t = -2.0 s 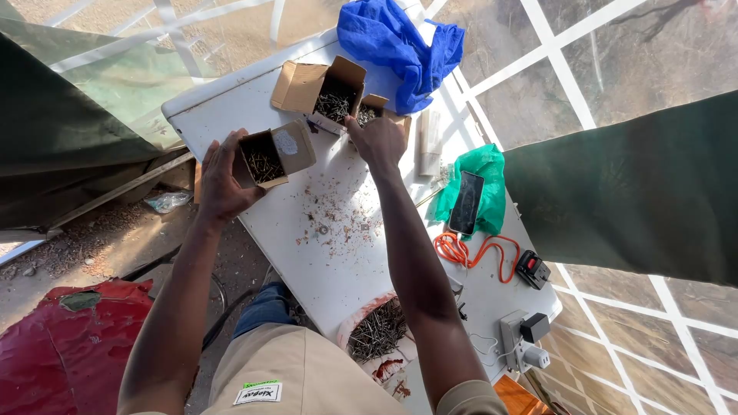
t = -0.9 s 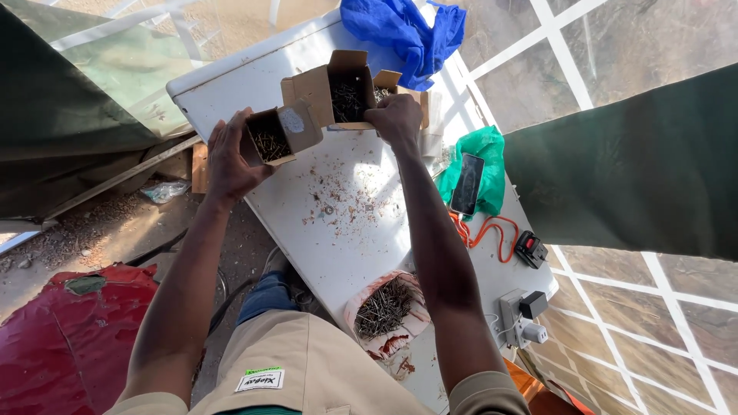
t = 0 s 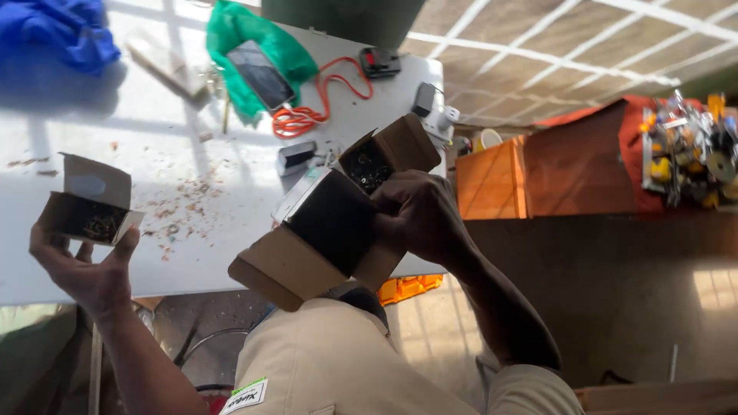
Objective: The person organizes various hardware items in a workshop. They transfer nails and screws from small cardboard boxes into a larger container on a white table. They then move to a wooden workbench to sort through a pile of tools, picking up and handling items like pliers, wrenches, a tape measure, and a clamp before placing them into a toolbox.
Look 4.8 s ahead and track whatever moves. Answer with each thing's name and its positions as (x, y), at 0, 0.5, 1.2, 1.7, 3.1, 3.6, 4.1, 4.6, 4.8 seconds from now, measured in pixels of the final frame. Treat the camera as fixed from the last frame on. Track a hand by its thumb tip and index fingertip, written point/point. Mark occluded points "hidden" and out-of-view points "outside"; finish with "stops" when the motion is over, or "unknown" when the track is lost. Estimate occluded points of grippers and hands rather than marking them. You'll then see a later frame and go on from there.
small cardboard box of brass screws: (88, 211) (438, 234) (706, 330) outside outside outside outside outside outside
large cardboard box of dark screws: (323, 228) (532, 351) outside (728, 390) outside outside stops
small cardboard box of black screws: (375, 161) (595, 339) outside outside outside outside stops
left hand: (137, 228)/(54, 215) (448, 254)/(437, 230) (689, 353)/(701, 309) (728, 328)/outside outside outside outside outside outside
right hand: (371, 214)/(377, 217) (579, 373)/(579, 373) outside outside outside outside outside outside outside

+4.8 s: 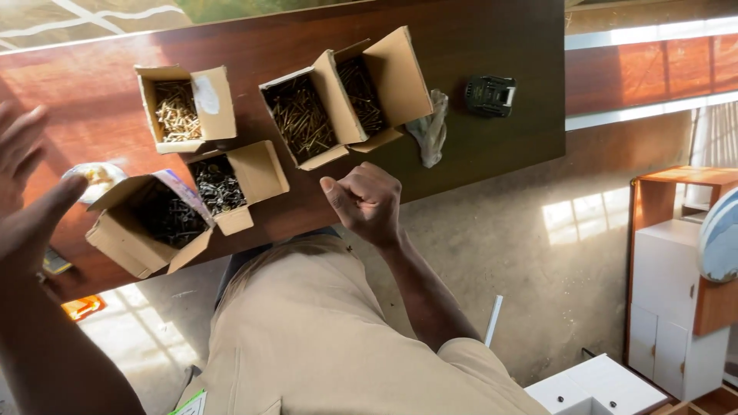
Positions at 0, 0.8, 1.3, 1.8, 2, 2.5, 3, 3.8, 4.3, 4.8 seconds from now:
left hand: (81, 182)/(35, 119) (97, 405)/(114, 395) outside outside outside outside outside outside outside outside
right hand: (323, 180)/(344, 207) (36, 396)/(105, 386) outside outside outside outside outside outside outside outside

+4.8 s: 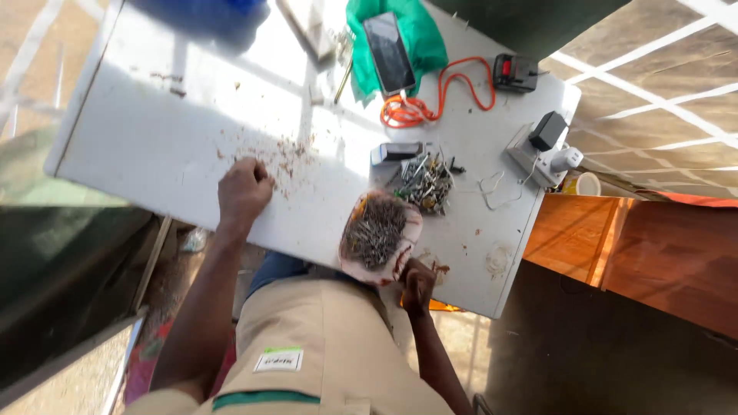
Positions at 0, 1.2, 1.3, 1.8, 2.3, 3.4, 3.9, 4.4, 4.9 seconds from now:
stained plastic tub of nails: (379, 235) (342, 216) (346, 211) (359, 210) stops
small clear packet of metal fittings: hidden hidden hidden (306, 50) (303, 201) (288, 218) (286, 219) (377, 231) (361, 222)
left hand: (271, 185)/(263, 184) (346, 62)/(336, 43) (331, 53)/(335, 50) (311, 47)/(306, 39) (296, 199)/(313, 185) (323, 72)/(322, 77) (290, 194)/(294, 190) (290, 164)/(290, 159) (285, 165)/(286, 159)
right hand: (414, 272)/(400, 287) (317, 209)/(305, 236) (316, 211)/(305, 240) (301, 194)/(289, 219) (317, 186)/(307, 193) (290, 199)/(288, 198) (310, 188)/(286, 192) (403, 225)/(379, 214) (412, 225)/(385, 207)

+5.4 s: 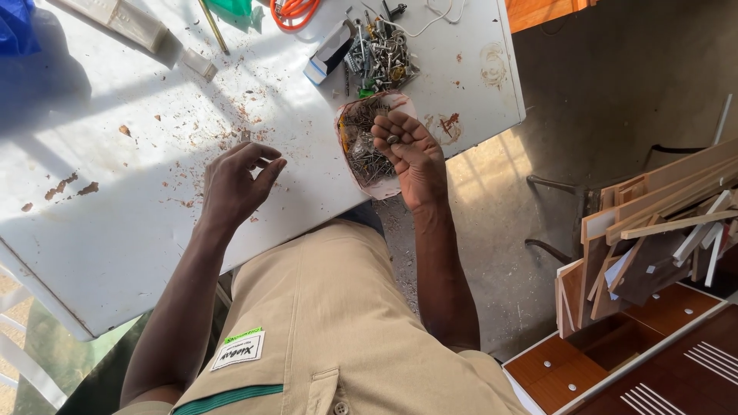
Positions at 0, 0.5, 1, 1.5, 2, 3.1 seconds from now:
stained plastic tub of nails: (371, 145) (371, 145) (389, 137) (443, 148) (506, 95) (503, 79)
small blue and black carton: (330, 53) (330, 53) (286, 81) (227, 142) (303, 157) outside
left hand: (283, 161)/(276, 156) (330, 85)/(302, 38) (292, 98)/(278, 67) (248, 153)/(226, 127) (311, 162)/(296, 132) outside
right hand: (392, 144)/(392, 114) (404, 132)/(424, 111) (416, 150)/(419, 143) (463, 172)/(461, 166) (509, 128)/(507, 124) (509, 219)/(484, 218)

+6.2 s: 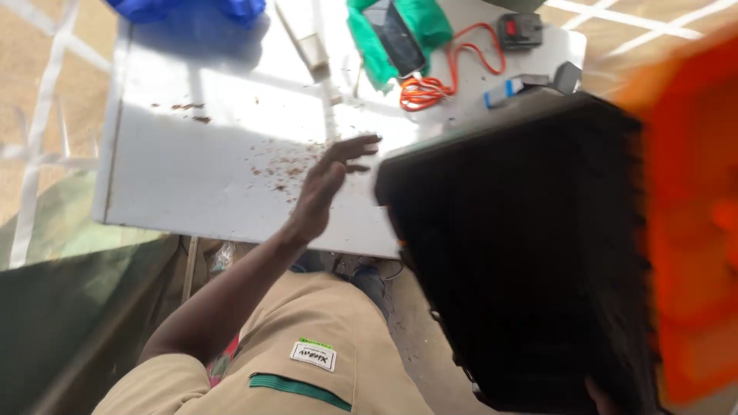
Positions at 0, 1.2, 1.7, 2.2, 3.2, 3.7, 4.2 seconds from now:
black toolbox with orange lid: (553, 248) (204, 161) (215, 147) (371, 212) hidden hidden hidden
left hand: (343, 169)/(369, 145) (108, 273)/(94, 230) (95, 223)/(92, 223) (414, 226)/(406, 217) outside outside outside
right hand: (563, 372)/(583, 345) (346, 144)/(352, 111) (401, 190)/(390, 172) (482, 284)/(469, 274) outside (734, 404)/(715, 395) outside

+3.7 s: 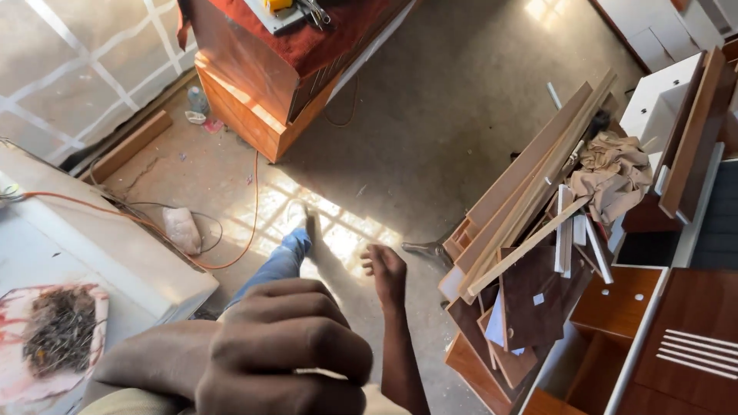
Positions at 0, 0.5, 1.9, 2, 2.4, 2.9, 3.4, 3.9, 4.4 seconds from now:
yellow tape measure: (278, 5) (278, 5) outside outside outside outside outside stops
left hand: (328, 400)/(343, 392) (315, 32)/(298, 55) outside outside outside (278, 103)/(287, 107) (218, 154)/(226, 149) (230, 124)/(235, 125) outside
right hand: (372, 249)/(365, 251) (340, 113)/(343, 118) outside outside outside outside outside outside outside

